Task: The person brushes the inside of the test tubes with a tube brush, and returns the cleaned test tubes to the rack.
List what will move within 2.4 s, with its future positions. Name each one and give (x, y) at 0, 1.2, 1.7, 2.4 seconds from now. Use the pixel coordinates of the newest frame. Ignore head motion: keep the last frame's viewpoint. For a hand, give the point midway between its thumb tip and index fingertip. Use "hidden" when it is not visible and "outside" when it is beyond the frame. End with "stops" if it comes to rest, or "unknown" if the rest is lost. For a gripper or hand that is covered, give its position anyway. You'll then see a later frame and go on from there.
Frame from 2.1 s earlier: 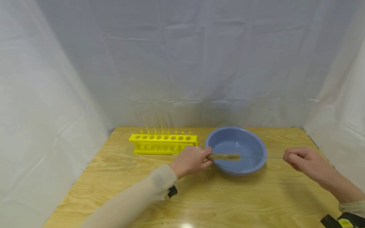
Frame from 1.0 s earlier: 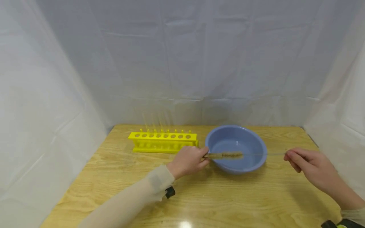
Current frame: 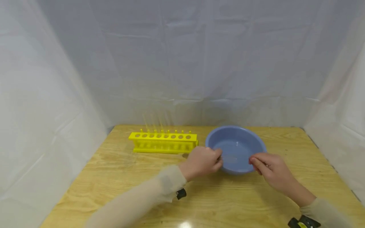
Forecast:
clear glass test tube: (210, 158) (208, 156) (212, 157) (200, 154)
right hand: (244, 161) (243, 161) (249, 162) (269, 161)

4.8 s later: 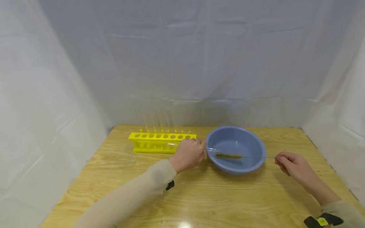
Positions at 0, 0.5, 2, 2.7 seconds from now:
clear glass test tube: (193, 147) (194, 143) (199, 139) (197, 134)
left hand: (197, 147) (199, 144) (201, 142) (200, 134)

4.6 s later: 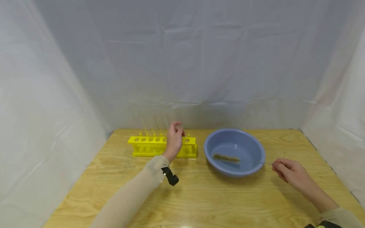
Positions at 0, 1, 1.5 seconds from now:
left hand: (178, 125) (176, 130) (169, 136)

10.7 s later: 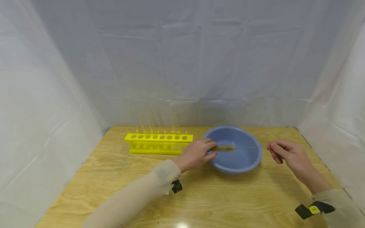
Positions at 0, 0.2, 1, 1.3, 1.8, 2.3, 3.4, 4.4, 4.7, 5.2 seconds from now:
wire tube brush with brown bristles: (234, 148) (230, 148) (214, 150) (214, 151) stops
left hand: (212, 149) (212, 149) (220, 151) (219, 152) (219, 152) (221, 153) (221, 155) (220, 152) (219, 152) (220, 155)
right hand: (261, 145) (258, 146) (234, 149) (233, 151) (237, 152) (240, 153) (239, 154) (238, 153) (236, 152) (238, 156)

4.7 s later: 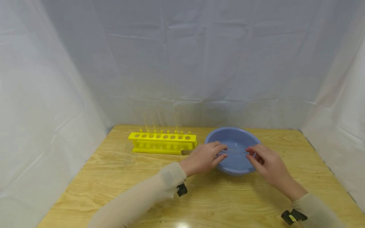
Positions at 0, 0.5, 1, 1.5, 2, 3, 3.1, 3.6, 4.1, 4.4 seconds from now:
right hand: (238, 153) (240, 157) (243, 157) (244, 157) (239, 156) (247, 159) (246, 159) (241, 157) stops

